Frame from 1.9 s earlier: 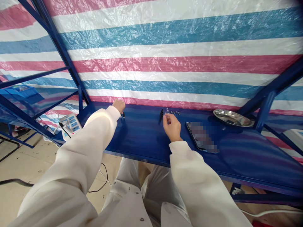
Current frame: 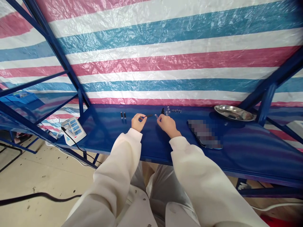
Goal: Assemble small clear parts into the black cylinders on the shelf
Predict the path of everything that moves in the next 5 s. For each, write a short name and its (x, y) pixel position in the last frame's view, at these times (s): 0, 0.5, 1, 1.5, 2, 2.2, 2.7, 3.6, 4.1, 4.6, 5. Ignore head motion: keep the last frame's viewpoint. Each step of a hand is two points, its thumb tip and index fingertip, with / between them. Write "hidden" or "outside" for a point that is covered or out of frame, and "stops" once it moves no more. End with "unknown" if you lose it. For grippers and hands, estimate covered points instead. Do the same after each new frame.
black cylinder: (147, 117) (150, 117) (151, 118) (151, 119) (152, 121) (152, 121) (146, 116) (128, 115) stops
left hand: (146, 117)/(145, 117) (147, 118)/(146, 118) (147, 118)/(146, 118) (148, 118)/(147, 118) (150, 121)/(149, 121) (150, 121)/(149, 120) (146, 115)/(146, 115) (128, 113)/(127, 112) (131, 111)/(132, 108) (159, 121)/(164, 112) (161, 116)/(162, 116)
right hand: (159, 121)/(159, 120) (157, 122)/(158, 122) (158, 123)/(159, 122) (158, 123)/(159, 122) (157, 122)/(157, 122) (156, 123)/(156, 122) (154, 123)/(154, 119) (155, 123)/(154, 123) (159, 118)/(158, 119) (172, 118)/(174, 116) (168, 118)/(170, 117)

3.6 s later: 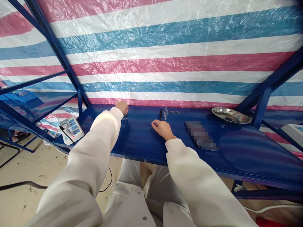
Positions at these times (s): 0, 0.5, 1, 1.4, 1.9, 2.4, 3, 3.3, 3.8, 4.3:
left hand: (127, 113)/(126, 113) (130, 111)/(130, 109) (158, 122)/(162, 113) (159, 118)/(160, 117) (151, 117)/(151, 118) (148, 120)/(148, 120) (147, 119)/(147, 120) (148, 119)/(149, 115) (149, 121)/(152, 115) (149, 124)/(154, 120)
right hand: (153, 124)/(152, 124) (157, 119)/(157, 120) (170, 120)/(172, 117) (167, 119)/(169, 119) (166, 119)/(167, 120) (165, 119)/(165, 121) (156, 123)/(157, 124) stops

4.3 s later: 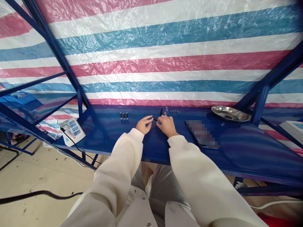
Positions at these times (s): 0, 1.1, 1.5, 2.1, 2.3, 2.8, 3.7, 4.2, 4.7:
black cylinder: (155, 119) (154, 118) (151, 119) (141, 114) (131, 114) stops
left hand: (150, 123)/(155, 119) (149, 123)/(153, 115) (148, 118)/(148, 118) (139, 111)/(139, 113) (131, 109)/(131, 112) (130, 109)/(129, 113) (139, 110)/(142, 108) (156, 119)/(162, 110) (159, 115)/(160, 115)
right hand: (158, 122)/(158, 123) (155, 120)/(156, 123) (154, 121)/(155, 122) (153, 120)/(152, 117) (153, 120)/(152, 119) (154, 121)/(152, 119) (160, 119)/(159, 119) (163, 120)/(163, 115) (162, 119)/(163, 115)

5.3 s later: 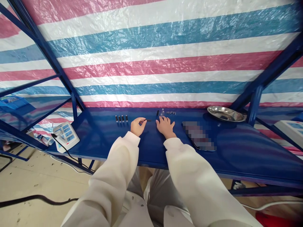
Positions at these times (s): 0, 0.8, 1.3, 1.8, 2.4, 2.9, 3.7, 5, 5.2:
black cylinder: (148, 120) (145, 119) (144, 119) (148, 121) (149, 122) (149, 123) (133, 116) (131, 118) (130, 118)
left hand: (145, 121)/(146, 120) (142, 120)/(142, 119) (142, 120)/(142, 119) (145, 122)/(145, 120) (148, 123)/(146, 122) (148, 122)/(147, 122) (132, 113)/(135, 114) (136, 114)/(138, 110) (149, 116)/(153, 110)
right hand: (158, 120)/(159, 117) (156, 117)/(156, 117) (156, 117)/(157, 118) (153, 118)/(154, 120) (152, 120)/(153, 122) (151, 120)/(151, 123) (151, 120)/(149, 122) (154, 121)/(152, 123) (159, 122)/(159, 117)

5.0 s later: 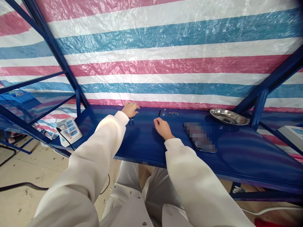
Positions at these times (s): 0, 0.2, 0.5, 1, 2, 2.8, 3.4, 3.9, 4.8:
black cylinder: (160, 113) (160, 113) hidden hidden (151, 120) (150, 117) (152, 120) (152, 120) (141, 115)
small clear part: (164, 114) (164, 114) hidden hidden hidden (156, 116) (155, 119) hidden hidden
left hand: (138, 112)/(140, 109) (151, 115)/(155, 109) (157, 120)/(160, 110) (157, 115)/(157, 115) (150, 120)/(149, 122) (148, 117)/(147, 118) (151, 120)/(149, 120) (152, 121)/(149, 121) (141, 113)/(141, 112)
right hand: (155, 120)/(154, 122) (160, 122)/(161, 117) (160, 123)/(163, 117) (161, 122)/(163, 116) (159, 116)/(162, 113) (163, 113)/(162, 114) (156, 116)/(155, 118) (155, 117)/(154, 118) (155, 118)/(154, 122)

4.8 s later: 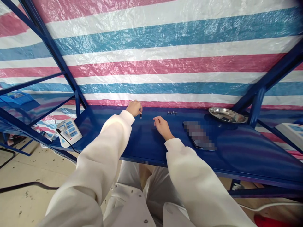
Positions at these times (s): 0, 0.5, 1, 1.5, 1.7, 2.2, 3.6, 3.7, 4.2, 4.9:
black cylinder: (141, 115) (136, 116) (135, 116) (137, 117) (137, 117) (137, 117) hidden hidden (138, 116) (156, 116)
left hand: (140, 113)/(141, 112) (135, 115)/(136, 115) (135, 114)/(137, 112) (150, 126)/(154, 125) (150, 128)/(152, 125) (150, 128)/(153, 126) (145, 122)/(146, 118) (143, 121)/(143, 117) (139, 124)/(140, 121) (150, 123)/(156, 121)
right hand: (155, 117)/(154, 121) (153, 121)/(152, 124) (153, 121)/(153, 125) (155, 124)/(153, 121) (155, 125)/(153, 121) unknown

